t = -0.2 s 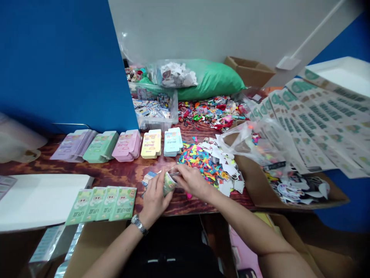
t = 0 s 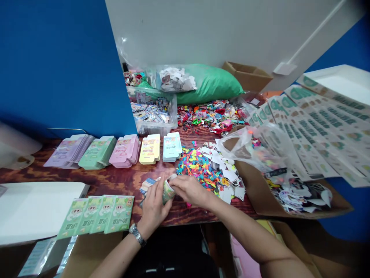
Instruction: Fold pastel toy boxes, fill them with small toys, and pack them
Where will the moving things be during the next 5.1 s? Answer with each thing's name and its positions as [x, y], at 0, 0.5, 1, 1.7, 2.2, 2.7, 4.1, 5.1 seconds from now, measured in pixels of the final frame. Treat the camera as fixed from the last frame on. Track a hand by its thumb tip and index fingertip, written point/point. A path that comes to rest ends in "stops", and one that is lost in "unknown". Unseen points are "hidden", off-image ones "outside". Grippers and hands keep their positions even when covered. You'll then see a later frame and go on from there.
green toy box: [168, 189] [171, 188] [172, 185] [166, 183] [159, 182] [157, 193] [149, 207] [151, 205]
small red toy: hidden hidden hidden [195, 127] [161, 173] [160, 184] hidden hidden
left hand: [169, 195]/[164, 176] [170, 198]/[164, 177] [170, 196]/[166, 175] [168, 191]/[160, 172] [165, 189]/[154, 170] [165, 198]/[157, 179] [159, 208]/[154, 192] [160, 208]/[155, 190]
right hand: [173, 189]/[168, 189] [196, 134]/[200, 128] [195, 131]/[194, 130] [192, 127]/[193, 127] [164, 176]/[155, 172] [169, 192]/[160, 187] [166, 201]/[156, 193] [163, 196]/[159, 192]

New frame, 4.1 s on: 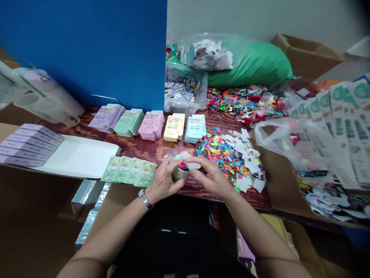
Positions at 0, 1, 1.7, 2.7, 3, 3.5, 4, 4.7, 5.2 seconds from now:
row of four green toy boxes: [129, 171] [129, 171] [129, 171] [129, 171] [130, 172] [142, 166] [141, 164] [132, 165] [131, 167]
left hand: [182, 177]/[182, 160] [182, 177]/[182, 159] [180, 177]/[175, 154] [109, 181]/[95, 171] [113, 183]/[103, 174] [129, 178]/[130, 166] [136, 178]/[132, 155] [135, 167]/[129, 150] [133, 175]/[117, 158]
right hand: [192, 170]/[185, 161] [190, 166]/[185, 162] [186, 177]/[185, 161] [174, 170]/[168, 160] [146, 186]/[141, 169] [143, 179]/[147, 153] [147, 176]/[143, 154] [147, 166]/[147, 148] [146, 171]/[143, 157]

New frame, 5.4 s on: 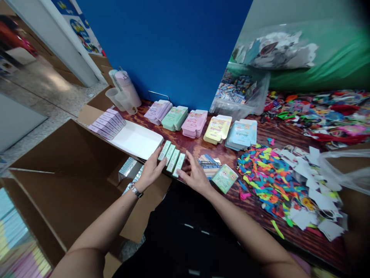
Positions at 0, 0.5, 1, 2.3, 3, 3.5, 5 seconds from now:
green toy box: [225, 178] [225, 178] [225, 178] [207, 176] [192, 164] [182, 155] [179, 161]
row of four green toy boxes: [172, 158] [168, 155] [167, 152] stops
left hand: [167, 159]/[164, 146] [159, 154]/[160, 145] [166, 161]/[165, 149] [209, 190]/[204, 161] [167, 168]/[164, 154] [165, 164]/[165, 148] [156, 143]/[153, 132]
right hand: [179, 169]/[186, 151] [173, 169]/[180, 148] [193, 173]/[196, 151] [226, 178]/[209, 161] [195, 161]/[195, 150] [182, 153]/[184, 142] [181, 163]/[184, 144]

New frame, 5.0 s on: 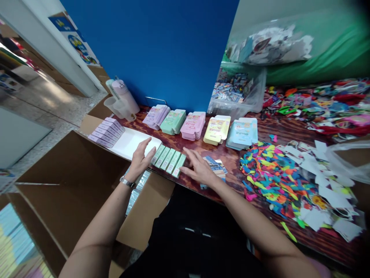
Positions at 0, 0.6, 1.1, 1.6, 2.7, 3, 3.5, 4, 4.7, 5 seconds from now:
green toy box: hidden [177, 117] [180, 112] [208, 151] [220, 167] [220, 169] [224, 170] [206, 158] [211, 164] [217, 171]
blue card packet: hidden hidden hidden hidden hidden hidden hidden [216, 165] [256, 165] [233, 170]
left hand: [155, 149]/[152, 138] [183, 120]/[172, 117] [184, 124]/[169, 103] [211, 160]/[201, 135] [223, 174]/[216, 148] [221, 175]/[217, 148] [225, 175]/[228, 151] [220, 176]/[204, 146] [215, 172]/[209, 155] [216, 177]/[216, 160]
right hand: [181, 168]/[183, 148] [194, 174]/[193, 158] [201, 159]/[202, 140] [212, 155]/[210, 156] [231, 171]/[221, 162] [228, 178]/[220, 163] [231, 169]/[226, 156] [216, 176]/[216, 162] [277, 171]/[274, 161] [242, 176]/[231, 167]

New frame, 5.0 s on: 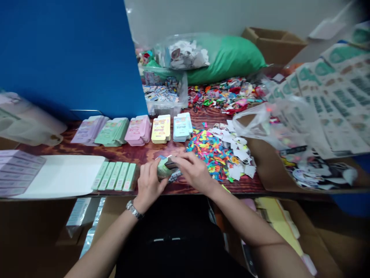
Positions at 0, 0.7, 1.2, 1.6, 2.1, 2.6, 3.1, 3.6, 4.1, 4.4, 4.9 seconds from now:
green toy box: [165, 168] [178, 169] [182, 169] [187, 165] [190, 162] [190, 161] [188, 159] [186, 157] [179, 154] [176, 159] [177, 160]
small toy on white card: hidden [237, 172] [223, 158] [219, 151] hidden hidden hidden hidden hidden hidden hidden
small dark hair clip: hidden hidden hidden hidden hidden hidden hidden [208, 97] [182, 140] [177, 151] hidden
left hand: [167, 173]/[161, 158] [179, 177]/[173, 157] [182, 177]/[178, 157] [186, 173]/[182, 154] [189, 171]/[186, 150] [187, 169]/[184, 149] [185, 167]/[183, 147] [186, 164]/[180, 146] [183, 161]/[175, 148] [181, 166]/[172, 149] [181, 170]/[171, 148]
right hand: [180, 165]/[170, 160] [237, 177]/[239, 166] [224, 158]/[224, 153] [221, 152]/[221, 154] [197, 162]/[193, 156] [205, 118]/[204, 115] [197, 107]/[199, 106] [205, 98]/[206, 100] [184, 137]/[184, 139] [181, 153]/[176, 152] [187, 164]/[180, 162]

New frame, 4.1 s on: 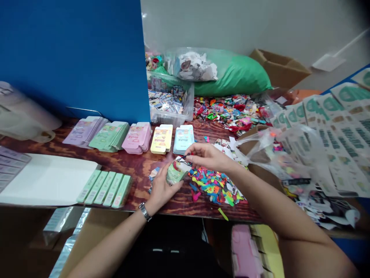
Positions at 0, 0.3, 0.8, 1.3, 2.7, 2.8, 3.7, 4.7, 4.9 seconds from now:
green toy box: [122, 191] [122, 191] [122, 191] [122, 191] [122, 191] [122, 191] [122, 187] [97, 167] [30, 160]
row of four green toy boxes: [101, 188] [101, 188] [101, 188] [101, 188] [101, 188] [101, 188] [105, 185] [71, 184] [5, 181]
green toy box: [177, 171] [174, 177] [175, 181] [173, 192] [164, 196] [163, 194] [126, 191] [93, 165] [27, 154]
small dark hair clip: [184, 160] [176, 171] hidden hidden hidden hidden hidden hidden hidden
left hand: [181, 179]/[174, 163] [179, 185]/[171, 165] [178, 191]/[170, 166] [177, 197]/[171, 177] [166, 200]/[162, 177] [166, 203]/[160, 175] [95, 190]/[87, 175] [73, 205]/[60, 187] [27, 199]/[2, 184]
right hand: [186, 158]/[186, 158] [180, 174]/[175, 171] [185, 188]/[178, 183] [183, 190]/[174, 183] [172, 201]/[171, 183] [168, 198]/[169, 178] [131, 191]/[133, 176] [101, 184]/[85, 166] [38, 169]/[19, 151]

